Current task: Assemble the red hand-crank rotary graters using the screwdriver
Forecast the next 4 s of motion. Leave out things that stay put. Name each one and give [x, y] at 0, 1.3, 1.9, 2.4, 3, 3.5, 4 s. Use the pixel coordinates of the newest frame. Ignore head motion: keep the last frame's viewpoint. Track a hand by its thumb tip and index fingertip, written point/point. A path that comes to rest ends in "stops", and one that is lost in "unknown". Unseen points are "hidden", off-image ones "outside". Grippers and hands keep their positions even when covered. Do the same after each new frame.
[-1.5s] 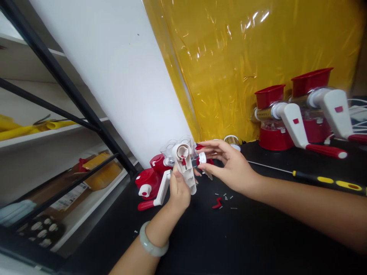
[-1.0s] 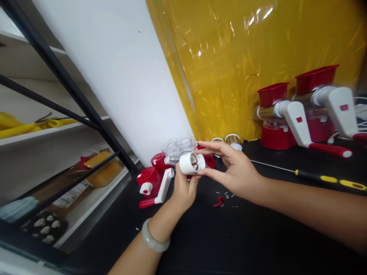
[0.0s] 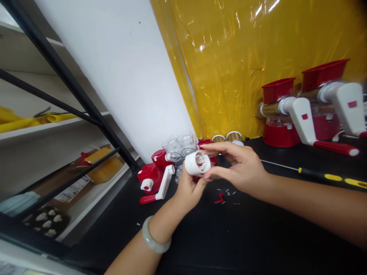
white plastic crank arm: [192, 164] [191, 155] [191, 155] [200, 162] [205, 168] [209, 157] [212, 155]
small white plastic insert: [205, 163] [176, 150] [177, 150] [196, 156] [202, 156] [213, 141] [221, 145]
left hand: [209, 174]/[202, 159] [200, 160]/[192, 151] [196, 158]/[191, 151] [206, 164]/[198, 154] [207, 164]/[203, 157] [211, 167]/[209, 171] [210, 169]/[207, 174]
right hand: [203, 176]/[200, 147] [206, 168]/[201, 153] [208, 166]/[201, 157] [203, 171]/[198, 147] [204, 164]/[205, 154] [210, 154]/[211, 142] [210, 162]/[213, 146]

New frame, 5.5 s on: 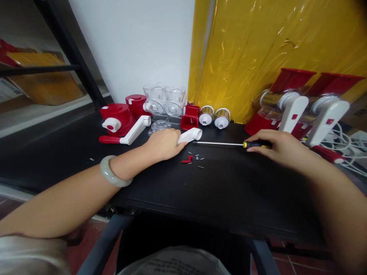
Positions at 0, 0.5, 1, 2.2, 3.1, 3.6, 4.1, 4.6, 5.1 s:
white plastic crank arm: [188, 136] [189, 136] [184, 136] [183, 140] [183, 140] [183, 140] [186, 138] [167, 105] [169, 108]
black and yellow screwdriver: [248, 144] [241, 145] [241, 136] [243, 135] [240, 136] [243, 134] [267, 124] [283, 123] [271, 128]
left hand: [187, 143]/[179, 142] [186, 145]/[179, 141] [192, 138]/[189, 134] [189, 137]/[188, 137] [186, 138]/[186, 139] [187, 137]/[187, 131] [183, 145]/[182, 141] [174, 118]/[170, 106] [175, 120]/[169, 100]
right hand: [249, 149]/[247, 144] [243, 148]/[239, 143] [247, 142]/[243, 134] [248, 141]/[247, 133] [248, 142]/[245, 135] [248, 142]/[243, 134] [257, 135]/[257, 125] [260, 137]/[261, 129] [254, 142]/[251, 132]

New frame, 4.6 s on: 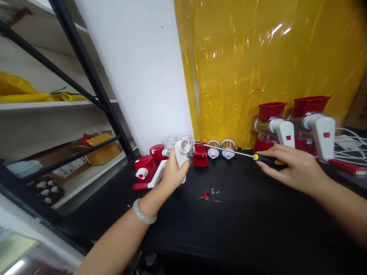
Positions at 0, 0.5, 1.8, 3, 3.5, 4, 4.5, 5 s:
white plastic crank arm: [181, 156] [183, 158] [178, 158] [184, 156] [186, 156] [189, 160] [190, 164] [191, 165]
black and yellow screwdriver: [258, 157] [252, 162] [249, 170] [249, 168] stops
left hand: [188, 161]/[183, 152] [189, 162]/[182, 149] [189, 160]/[174, 146] [187, 162]/[179, 144] [188, 163]/[183, 146] [197, 167]/[188, 152] [196, 166]/[189, 160] [197, 166]/[190, 162]
right hand: [260, 165]/[257, 158] [256, 170]/[250, 162] [253, 177]/[246, 167] [252, 177]/[246, 167] [253, 173]/[251, 164] [254, 168]/[252, 155] [268, 158]/[261, 150] [270, 150]/[269, 147]

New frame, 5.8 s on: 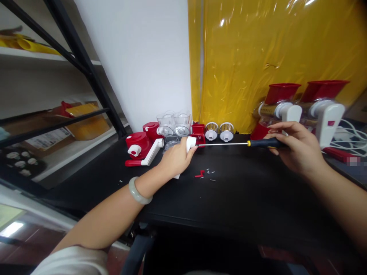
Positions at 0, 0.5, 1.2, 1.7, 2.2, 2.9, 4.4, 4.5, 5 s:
white plastic crank arm: [190, 144] [189, 143] [183, 135] [179, 136] [177, 133] [174, 131] [181, 135] stops
black and yellow screwdriver: [251, 144] [249, 141] [264, 134] [264, 138] [256, 138] [247, 138] stops
left hand: [196, 147]/[187, 143] [194, 147]/[186, 143] [188, 142]/[178, 124] [187, 143]/[174, 123] [184, 140]/[169, 121] [183, 138]/[170, 121] [186, 141]/[177, 124] [186, 141]/[178, 125] [188, 142]/[181, 127]
right hand: [273, 135]/[275, 128] [275, 140]/[276, 124] [299, 137]/[318, 118] [299, 130]/[304, 124] unknown

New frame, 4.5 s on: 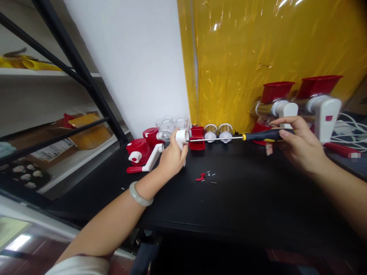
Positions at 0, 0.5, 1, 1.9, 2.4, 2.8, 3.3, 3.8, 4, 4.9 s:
white plastic crank arm: [181, 139] [183, 140] [183, 140] [183, 141] [185, 142] stops
left hand: [185, 145]/[177, 129] [187, 146]/[179, 131] [187, 146]/[179, 131] [191, 146]/[180, 132] [189, 146]/[181, 134] stops
right hand: [277, 132]/[275, 125] [275, 134]/[272, 124] [274, 130]/[265, 129] [277, 130]/[267, 127] [273, 131]/[268, 126] [275, 129]/[266, 127] [273, 132]/[268, 126] stops

